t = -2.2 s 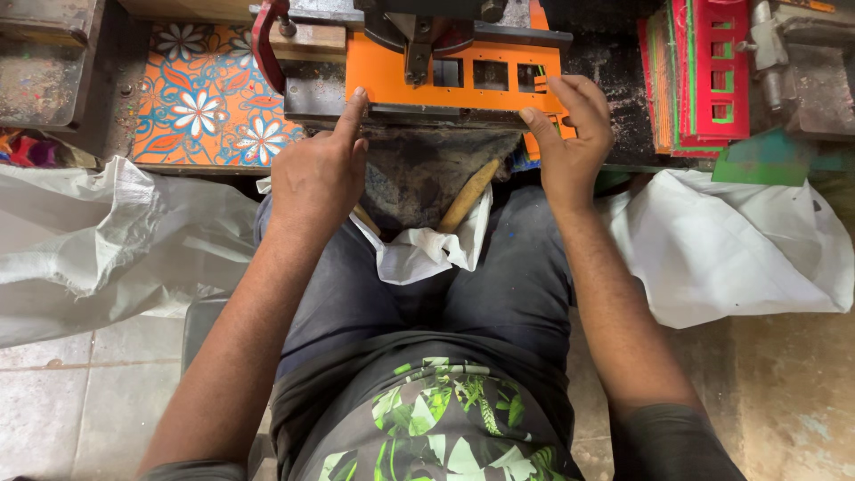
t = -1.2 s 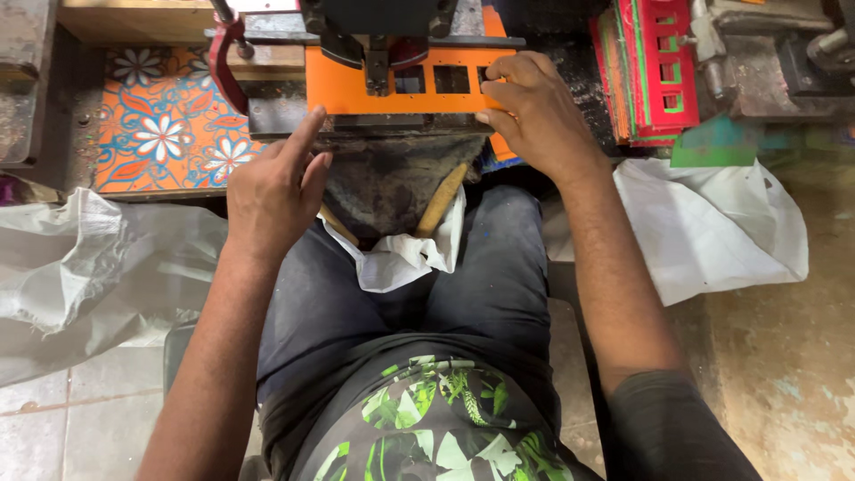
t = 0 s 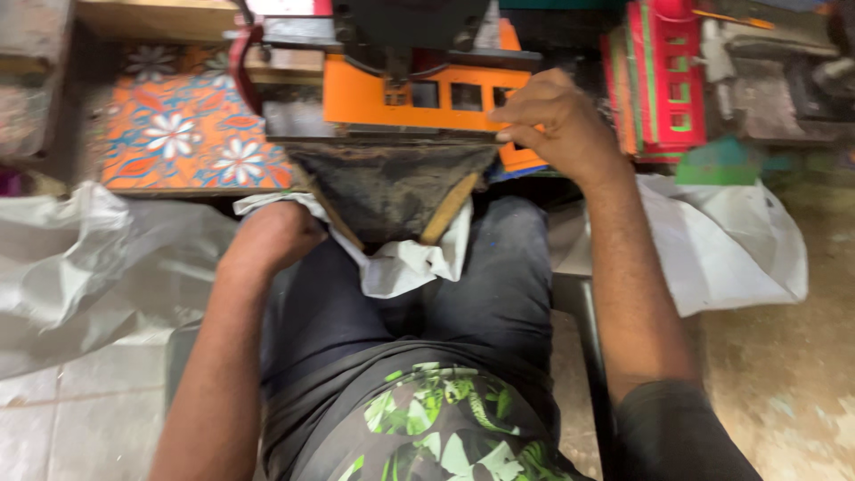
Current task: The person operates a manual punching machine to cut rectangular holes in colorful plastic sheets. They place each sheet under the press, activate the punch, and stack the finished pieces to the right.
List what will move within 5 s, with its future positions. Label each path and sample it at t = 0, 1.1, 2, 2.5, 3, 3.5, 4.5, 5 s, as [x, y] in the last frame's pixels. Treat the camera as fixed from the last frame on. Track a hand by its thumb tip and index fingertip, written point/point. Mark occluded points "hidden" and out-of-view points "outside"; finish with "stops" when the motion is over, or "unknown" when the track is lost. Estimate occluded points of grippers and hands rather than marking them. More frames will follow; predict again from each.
orange plastic sheet with rectangular holes: [427, 96] [687, 74] [681, 78] stops
orange plastic sheet with rectangular holes: [518, 150] [518, 150] [529, 90] [620, 96] [508, 114] [500, 100] [496, 96] [482, 96]
left hand: [317, 240]/[307, 237] [316, 236]/[312, 229] [317, 240]/[308, 235] [394, 242]/[388, 232] [429, 192]/[425, 123] [422, 193]/[420, 122] [347, 276]/[346, 252] [346, 276]/[346, 252]
right hand: [497, 137]/[493, 116] [666, 116]/[676, 114] [528, 138]/[544, 123] [635, 214]/[631, 202] [581, 159]/[586, 131] [559, 133]/[571, 106] [560, 131]/[573, 103] [547, 131]/[558, 103]

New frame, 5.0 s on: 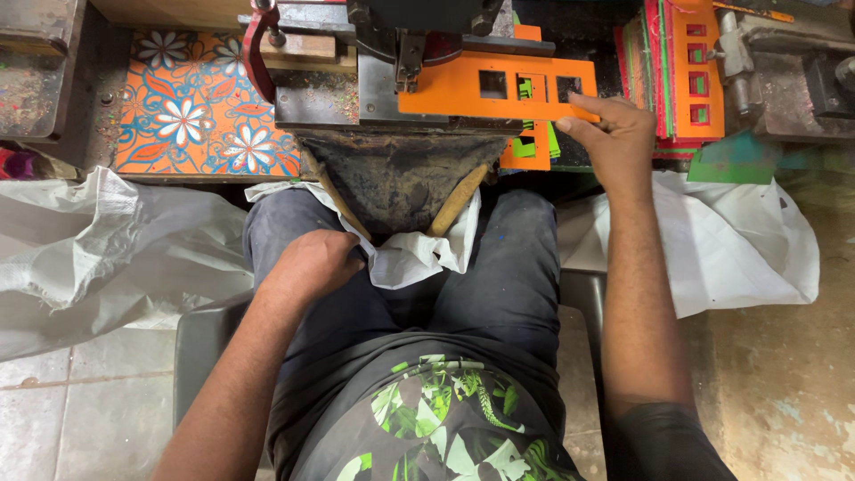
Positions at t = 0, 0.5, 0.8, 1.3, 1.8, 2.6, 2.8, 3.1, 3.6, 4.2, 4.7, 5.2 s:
orange plastic sheet with rectangular holes: [497, 87] [443, 80] stops
right hand: [561, 124]/[574, 95] [508, 117]/[521, 92] [507, 116]/[520, 92] [507, 121]/[522, 94] [507, 120]/[523, 92] [508, 118]/[521, 94] [510, 119]/[522, 90] [518, 111]/[544, 71] [508, 124]/[521, 95] [507, 120]/[514, 93] stops

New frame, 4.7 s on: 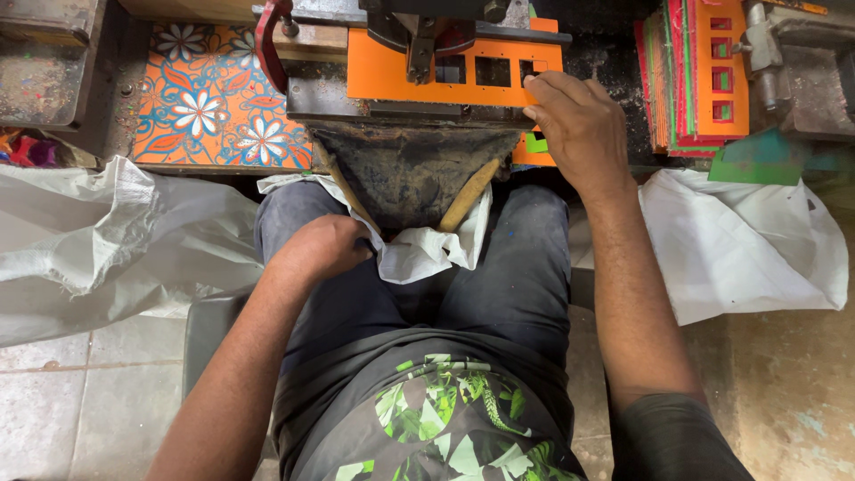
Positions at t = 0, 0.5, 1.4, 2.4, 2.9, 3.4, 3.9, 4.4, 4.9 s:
orange plastic sheet with rectangular holes: [454, 71] [453, 72] [452, 74] [719, 65] stops
orange plastic sheet with rectangular holes: [530, 147] [530, 147] [530, 147] [530, 147] [530, 147] [547, 82] [651, 104] [593, 202] [574, 146]
left hand: [364, 257]/[367, 242] [364, 256]/[368, 243] [363, 257]/[364, 243] [366, 255]/[366, 236] [365, 254]/[364, 236] [363, 255]/[364, 236] [430, 246]/[428, 227] [495, 166]/[513, 179] [471, 154]/[479, 159]
right hand: [524, 109]/[529, 82] [523, 110]/[528, 82] [522, 113]/[525, 83] [699, 122]/[711, 131] [625, 111]/[649, 110] [521, 151]/[549, 135] [716, 117]/[704, 127] [682, 251]/[681, 246] [641, 195]/[662, 163]

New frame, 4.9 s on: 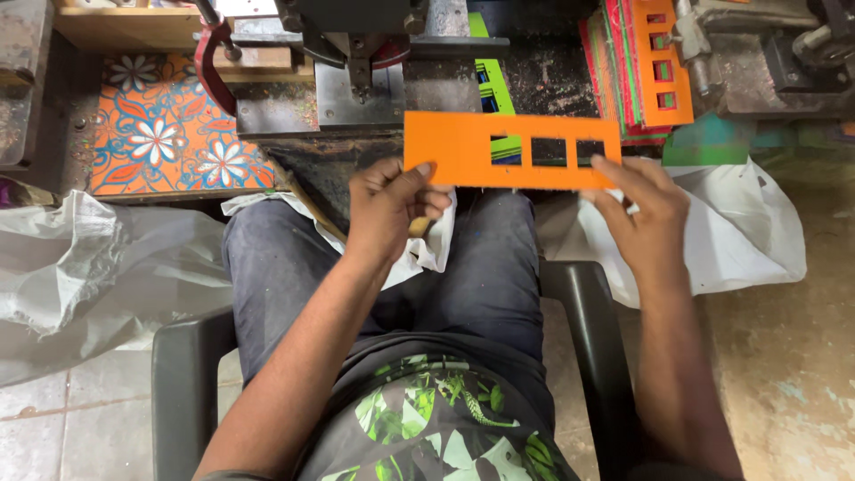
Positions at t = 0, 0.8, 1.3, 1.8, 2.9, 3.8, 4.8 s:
orange plastic sheet with rectangular holes: [513, 151] [477, 88] [472, 85] [450, 87] [401, 85] stops
left hand: [424, 164]/[433, 168] [377, 245]/[380, 246] [357, 271]/[351, 264] [348, 271]/[341, 265] [353, 284]/[342, 274] stops
right hand: [588, 190]/[602, 158] [534, 121]/[553, 91] [529, 116]/[546, 88] [506, 117]/[524, 92] [459, 113]/[478, 88] stops

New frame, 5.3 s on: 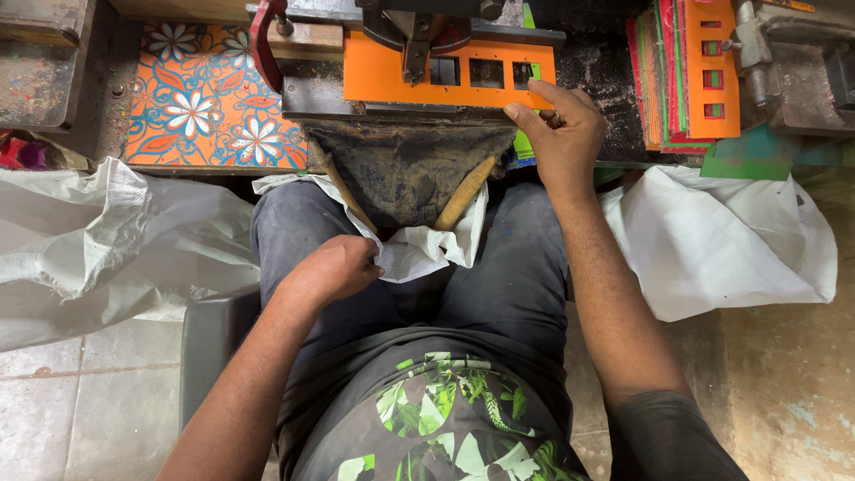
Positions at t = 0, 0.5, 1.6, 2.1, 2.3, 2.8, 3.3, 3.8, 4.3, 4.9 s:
orange plastic sheet with rectangular holes: [449, 72] [450, 71] [401, 38] [395, 39] [395, 37] [668, 95] [733, 39] [736, 61] stops
lime green plastic sheet with rectangular holes: [524, 142] [524, 142] [524, 142] [524, 142] [524, 142] [524, 142] [524, 142] [524, 142] [550, 74] [568, 96]
right hand: [510, 108]/[529, 85] [509, 108]/[528, 82] [517, 108]/[523, 81] [518, 106]/[525, 81] [518, 106]/[523, 81] [675, 189]/[686, 176] [691, 109]/[704, 125] [627, 108]/[651, 100] [525, 139]/[540, 128] [566, 167]/[587, 149]

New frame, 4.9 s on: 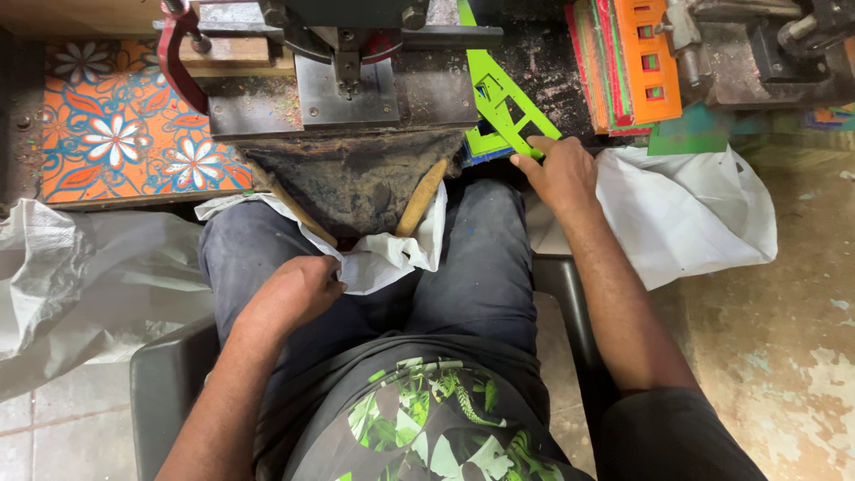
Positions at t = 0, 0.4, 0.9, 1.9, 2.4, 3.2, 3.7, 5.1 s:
lime green plastic sheet with rectangular holes: [505, 96] [535, 85] [652, 62] [473, 82] [468, 79] [401, 82] [384, 83] [380, 82]
left hand: [340, 287]/[333, 279] [339, 286]/[332, 279] [341, 285]/[333, 278] [385, 194]/[371, 124] [376, 181]/[361, 110] [309, 177]/[300, 111] [296, 173]/[282, 111] [292, 172]/[281, 111]
right hand: [516, 161]/[535, 142] [568, 133]/[574, 119] [729, 111]/[748, 98] [542, 102]/[557, 65] [534, 103]/[561, 60] [482, 110]/[492, 82] [462, 108]/[472, 82] [465, 106]/[493, 59]

